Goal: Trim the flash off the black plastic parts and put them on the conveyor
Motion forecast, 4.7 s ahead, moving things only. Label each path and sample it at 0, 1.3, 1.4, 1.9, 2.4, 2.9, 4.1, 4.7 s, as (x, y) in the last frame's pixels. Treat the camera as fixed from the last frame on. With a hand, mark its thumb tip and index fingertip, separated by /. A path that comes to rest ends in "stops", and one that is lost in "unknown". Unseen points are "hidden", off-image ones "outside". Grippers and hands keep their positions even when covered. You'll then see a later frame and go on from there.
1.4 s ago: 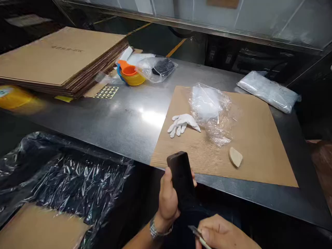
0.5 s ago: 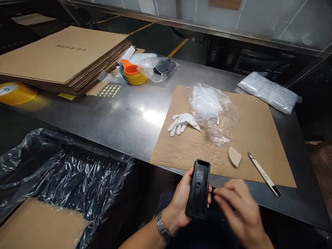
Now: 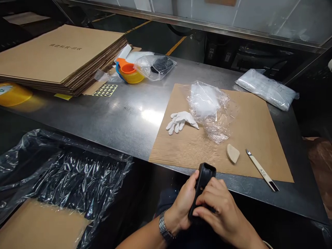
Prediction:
black plastic housing: (201, 190) (207, 196) (205, 195) (198, 193) (197, 189) (216, 189) (203, 188) (202, 190)
utility knife: (262, 170) (262, 170) (262, 170) (262, 170) (262, 170) (262, 170) (235, 188) (218, 195)
left hand: (200, 171)/(205, 183) (203, 180)/(213, 197) (200, 177)/(211, 192) (193, 169)/(210, 190) (194, 168)/(210, 186) (203, 176)/(213, 171) (206, 184)/(198, 173) (205, 187)/(198, 176)
right hand: (194, 207)/(199, 209) (215, 175)/(214, 187) (214, 176)/(211, 186) (207, 216)/(209, 175) (210, 197)/(208, 172) (225, 176)/(227, 163) (234, 195)/(229, 178) (219, 201)/(213, 186)

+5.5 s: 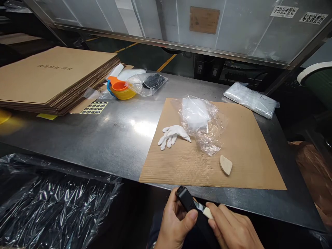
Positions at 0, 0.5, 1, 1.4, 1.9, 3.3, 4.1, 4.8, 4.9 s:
black plastic housing: (195, 212) (194, 211) (194, 212) (195, 214) (195, 214) (197, 223) (198, 226) (199, 226) (198, 222)
utility knife: (210, 214) (210, 213) (211, 210) (208, 212) (207, 211) (211, 202) (212, 202) (214, 201) (223, 191)
left hand: (197, 209)/(191, 195) (197, 208)/(191, 196) (197, 208)/(191, 196) (200, 214)/(193, 197) (199, 215)/(191, 198) (202, 224)/(200, 204) (202, 227)/(203, 210) (201, 226)/(202, 207) (200, 222)/(199, 203)
right hand: (212, 222)/(206, 205) (213, 218)/(206, 201) (215, 214)/(206, 200) (216, 219)/(205, 202) (211, 214)/(204, 197) (197, 203)/(192, 196) (197, 199)/(193, 198) (200, 201)/(195, 196) (213, 185)/(207, 178)

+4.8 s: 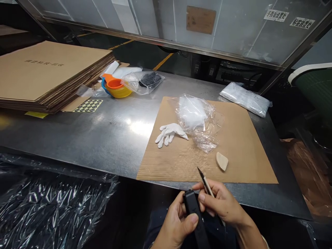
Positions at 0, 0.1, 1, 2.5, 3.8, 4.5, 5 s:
black plastic housing: (196, 217) (195, 214) (200, 196) (201, 199) (187, 172) (186, 176) (184, 178)
utility knife: (210, 194) (219, 185) (251, 174) stops
left hand: (198, 216)/(199, 200) (198, 213)/(196, 197) (184, 193)/(187, 187) (194, 231)/(189, 210) (180, 190)/(177, 189) (181, 201)/(177, 187) (181, 206)/(174, 190)
right hand: (197, 194)/(193, 190) (210, 179)/(204, 174) (215, 215)/(208, 190) (211, 181)/(205, 173) (190, 155)/(190, 154) (188, 159)/(189, 156) (188, 160)/(188, 158)

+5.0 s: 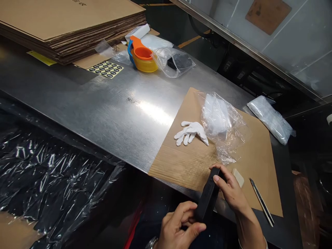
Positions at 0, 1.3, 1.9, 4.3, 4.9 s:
black plastic housing: (208, 196) (211, 202) (211, 201) (216, 170) (214, 172)
left hand: (203, 229)/(197, 208) (211, 239)/(201, 228) (209, 236)/(207, 221) (218, 156)/(217, 153) (230, 141)/(230, 143)
right hand: (213, 175)/(210, 170) (219, 182)/(212, 171) (220, 182)/(213, 171) (224, 131)/(222, 129) (231, 132)/(229, 133)

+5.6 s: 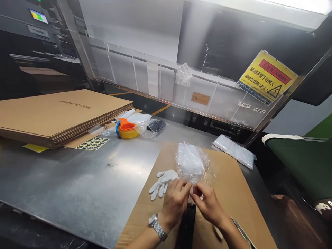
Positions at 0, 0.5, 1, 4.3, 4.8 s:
black plastic housing: (187, 227) (187, 230) outside hidden hidden
small clear plastic bag: (191, 188) (173, 207) (178, 207) hidden hidden
left hand: (187, 188)/(192, 186) (164, 210)/(168, 209) (171, 217)/(174, 228) unknown
right hand: (192, 192)/(196, 197) (191, 244)/(195, 248) outside outside outside

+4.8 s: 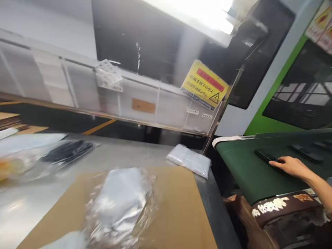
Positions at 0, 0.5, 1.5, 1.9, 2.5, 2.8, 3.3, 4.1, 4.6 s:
black plastic housing: (269, 158) outside hidden hidden hidden hidden hidden hidden hidden
right hand: (275, 153)/(279, 159) outside unknown

